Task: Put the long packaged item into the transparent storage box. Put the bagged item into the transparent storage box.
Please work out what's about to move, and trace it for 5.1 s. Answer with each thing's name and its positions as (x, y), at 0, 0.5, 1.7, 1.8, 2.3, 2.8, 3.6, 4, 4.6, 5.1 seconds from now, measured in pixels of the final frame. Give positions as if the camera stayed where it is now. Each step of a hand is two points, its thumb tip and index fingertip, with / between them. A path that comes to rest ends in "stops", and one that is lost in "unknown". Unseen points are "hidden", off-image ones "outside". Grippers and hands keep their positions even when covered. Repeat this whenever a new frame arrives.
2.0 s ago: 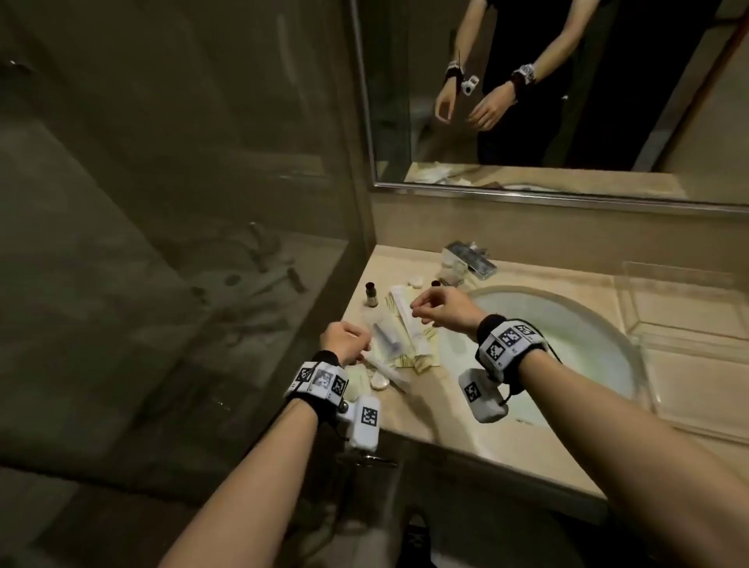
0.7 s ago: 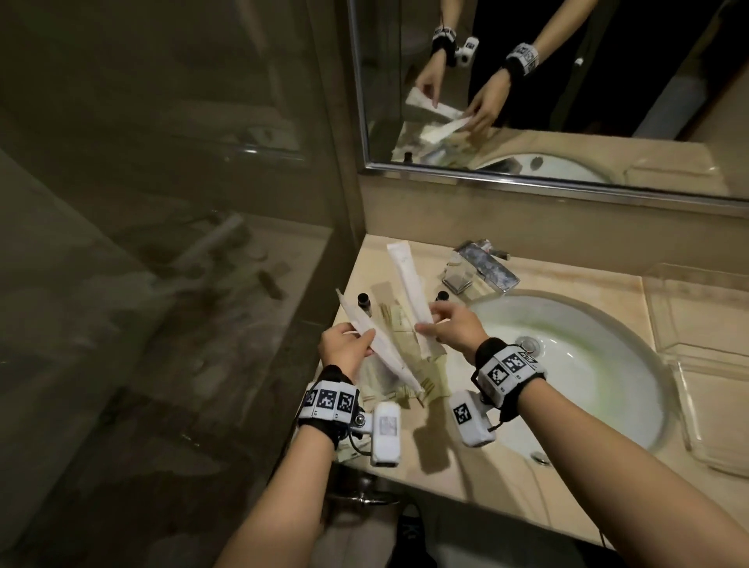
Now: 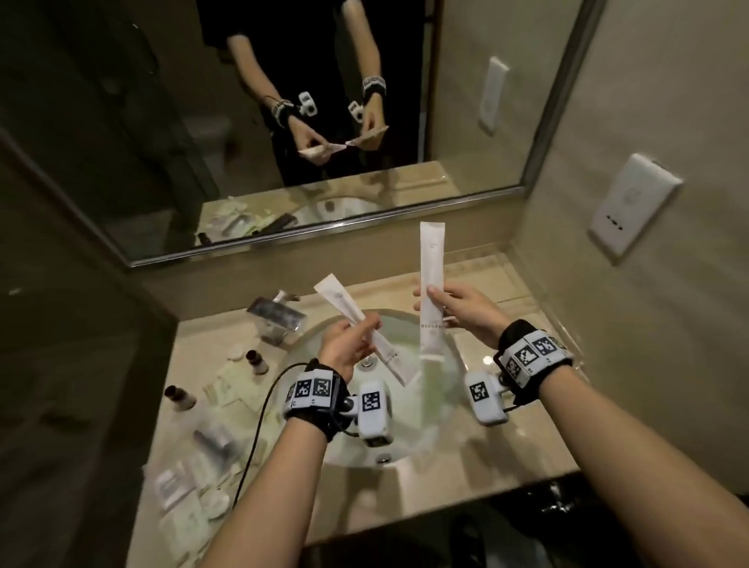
long white packet: (432, 288) (498, 321) (517, 362) (517, 362) hidden hidden hidden hidden hidden hidden
long white packet: (365, 329) (435, 334) (476, 340) (483, 343) (511, 373) (514, 375) (497, 378) stops
left hand: (379, 316)/(376, 322) (452, 318)/(444, 324) (485, 324)/(477, 323) (479, 327)/(469, 329) (493, 376)/(493, 361) (490, 371)/(498, 362) (463, 361)/(462, 351) (335, 408)/(338, 402) (184, 488)/(181, 483) (176, 488)/(143, 492)
right hand: (429, 288)/(417, 294) (509, 327)/(504, 328) (503, 335)/(500, 337) (514, 337)/(509, 336) (541, 360)/(533, 354) (546, 358)/(533, 352) (519, 347)/(510, 340) (382, 353)/(377, 348) (220, 430)/(220, 425) (202, 458)/(223, 416)

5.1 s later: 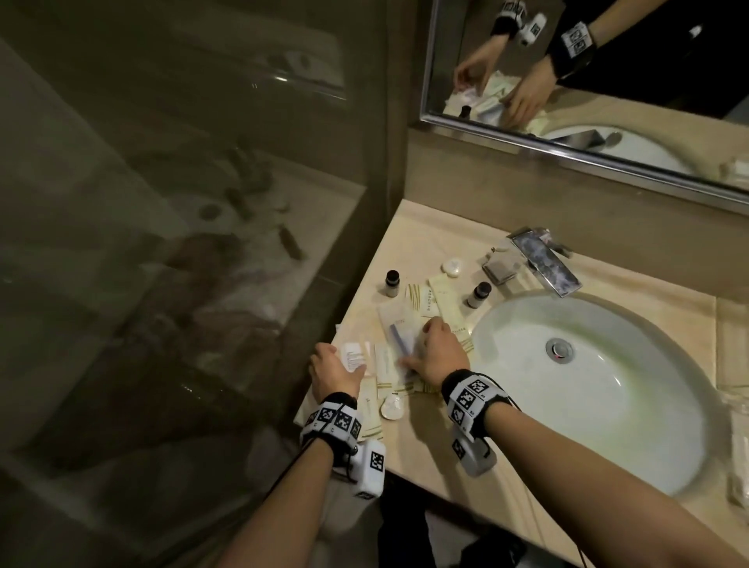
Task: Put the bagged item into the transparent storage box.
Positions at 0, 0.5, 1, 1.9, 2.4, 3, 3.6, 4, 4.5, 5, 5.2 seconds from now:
clear bag with blue-grey item: (403, 337) (393, 339) (447, 316) outside outside outside outside stops
clear bag with white item: (353, 355) (347, 349) (377, 317) outside outside outside outside outside outside outside outside
left hand: (364, 369)/(337, 353) (351, 355)/(342, 352) (382, 331)/(369, 325) outside outside/(745, 423) outside outside outside outside outside outside
right hand: (398, 360)/(426, 331) (400, 365)/(414, 345) (451, 350)/(463, 334) outside outside outside outside outside outside outside outside

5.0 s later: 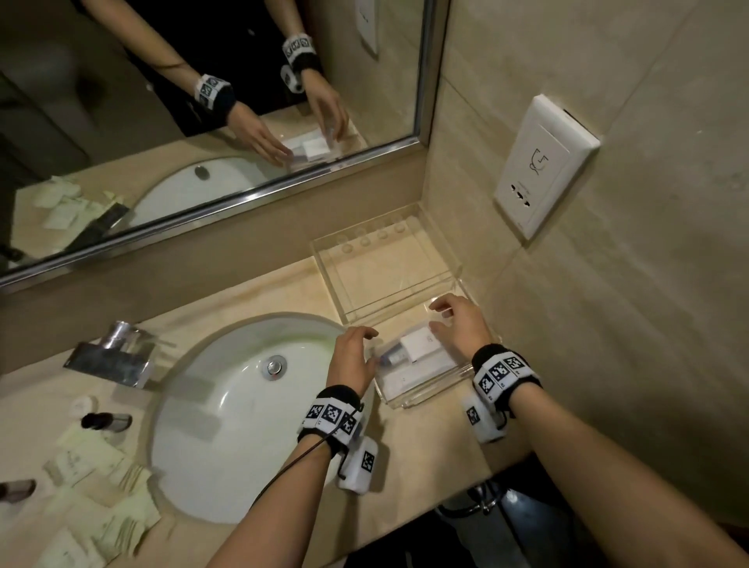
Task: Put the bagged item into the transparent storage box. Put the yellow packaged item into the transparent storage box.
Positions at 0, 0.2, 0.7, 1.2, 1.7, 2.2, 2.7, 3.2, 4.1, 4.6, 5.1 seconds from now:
long yellow packet: (105, 457) (105, 457) (105, 457) (105, 457) (105, 457) (105, 457) (98, 455) (60, 463) (390, 319) (408, 318) (400, 322)
long yellow packet: (96, 519) (96, 519) (96, 519) (96, 519) (96, 519) (96, 519) (99, 514) (42, 520) (306, 351) (318, 353) (325, 345)
left hand: (378, 356)/(377, 335) (375, 363)/(378, 340) (398, 365)/(404, 333) (345, 374)/(347, 367) (138, 535)/(145, 524) outside (97, 515)/(45, 520) (28, 524)/outside (296, 346)/(289, 341) (308, 351)/(308, 351) (313, 344)/(311, 346)
right hand: (432, 324)/(433, 309) (430, 354)/(430, 329) (432, 350)/(424, 318) (384, 332)/(381, 325) (177, 449)/(172, 451) (97, 494)/(107, 474) (114, 484)/(125, 465) (74, 480)/(83, 468) (413, 300)/(420, 287) (431, 305)/(444, 298) (428, 310)/(440, 302)

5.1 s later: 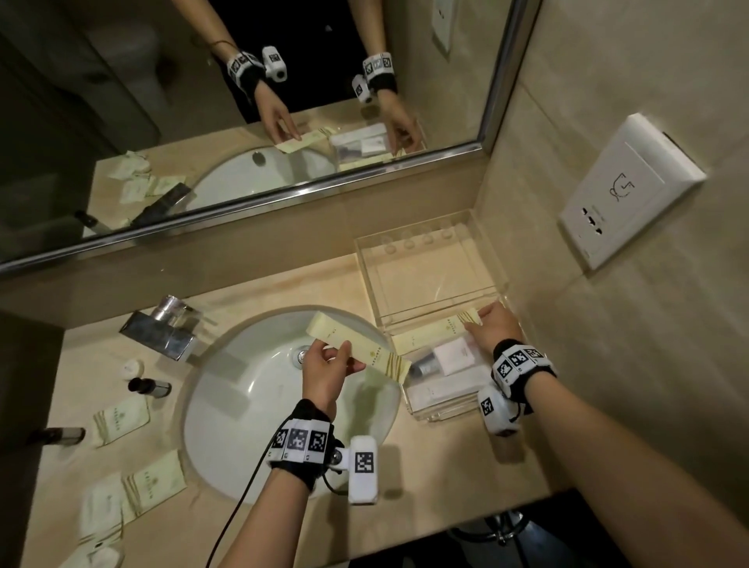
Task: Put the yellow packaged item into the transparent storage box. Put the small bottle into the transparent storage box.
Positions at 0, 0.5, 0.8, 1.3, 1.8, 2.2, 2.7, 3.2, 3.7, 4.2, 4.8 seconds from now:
long yellow packet: (435, 333) (416, 339) hidden hidden hidden hidden hidden hidden hidden hidden hidden
long yellow packet: (358, 347) (393, 318) (433, 327) (435, 329) (436, 331) (422, 336) stops
small dark bottle with white label: (61, 436) (61, 436) (61, 436) (61, 436) (61, 436) (61, 436) (61, 436) (61, 436) (60, 439) (35, 391) (179, 335)
small dark bottle with white label: (150, 386) (150, 386) (150, 386) (150, 386) (150, 386) (150, 386) (150, 386) (150, 386) (152, 384) (92, 375) (232, 320)
left hand: (346, 345)/(345, 346) (379, 321)/(376, 323) (375, 331)/(369, 330) (398, 350)/(410, 343) (402, 356)/(413, 343) (326, 364)/(335, 359) (146, 489)/(150, 478) (55, 484)/(38, 482) (64, 439)/(46, 431) (22, 399)/(21, 389) (181, 346)/(166, 329)
right hand: (467, 324)/(481, 317) (433, 323)/(437, 316) (475, 320)/(482, 310) (468, 319)/(477, 314) (472, 322)/(478, 314) (400, 315)/(400, 313) (210, 402)/(212, 403) (129, 415)/(134, 402) (132, 400)/(137, 377) (70, 385)/(78, 357) (216, 328)/(222, 311)

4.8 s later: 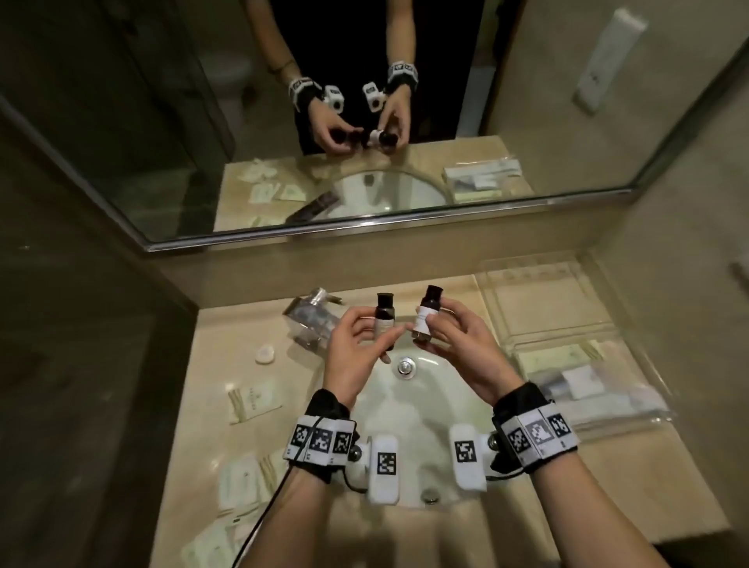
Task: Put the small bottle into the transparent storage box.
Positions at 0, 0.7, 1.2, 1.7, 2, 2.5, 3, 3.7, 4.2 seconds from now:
small dark bottle with white label: (384, 321) (571, 343) (599, 366) (598, 363) (598, 358) (613, 352) (608, 365) (619, 370) (618, 370)
small dark bottle with white label: (427, 314) (615, 344) (623, 368) (619, 364) (620, 363) (622, 366) (623, 369) stops
left hand: (403, 329)/(382, 313) (594, 346)/(580, 348) (622, 365)/(596, 366) (619, 361)/(593, 359) (613, 359)/(593, 357) (626, 352)/(611, 351) (625, 365)/(605, 362) (629, 385)/(615, 355) (623, 382)/(614, 355)
right hand: (430, 318)/(424, 304) (619, 347)/(624, 339) (634, 373)/(641, 360) (631, 372)/(636, 354) (634, 371)/(640, 352) (634, 354)/(628, 356) (649, 384)/(644, 361) (663, 393)/(646, 357) (658, 395)/(646, 363)

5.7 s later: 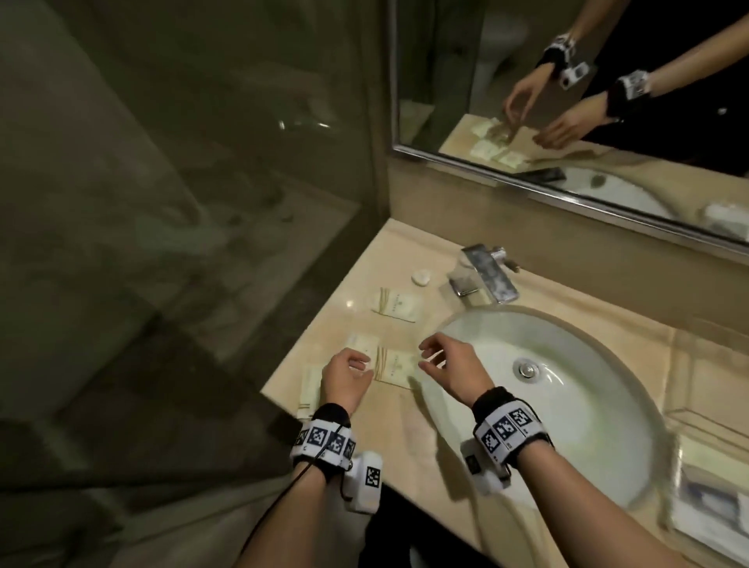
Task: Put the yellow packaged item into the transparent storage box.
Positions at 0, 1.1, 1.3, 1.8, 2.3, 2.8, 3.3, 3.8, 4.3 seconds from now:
small yellow sachet: (398, 368) (471, 351) (566, 379) outside outside outside hidden hidden hidden
small yellow sachet: (362, 348) (417, 343) (491, 361) (652, 436) (668, 437) outside (735, 501) (737, 503) (728, 495)
left hand: (372, 372)/(369, 362) (426, 339)/(416, 338) (491, 364)/(484, 360) (654, 430)/(640, 400) (658, 425)/(636, 411) (735, 471)/(712, 452) (718, 520)/(723, 474) (713, 518)/(723, 469) (676, 469)/(678, 440)
right hand: (421, 363)/(423, 351) (480, 356)/(487, 352) (572, 381)/(580, 374) outside outside outside (748, 504)/outside outside outside

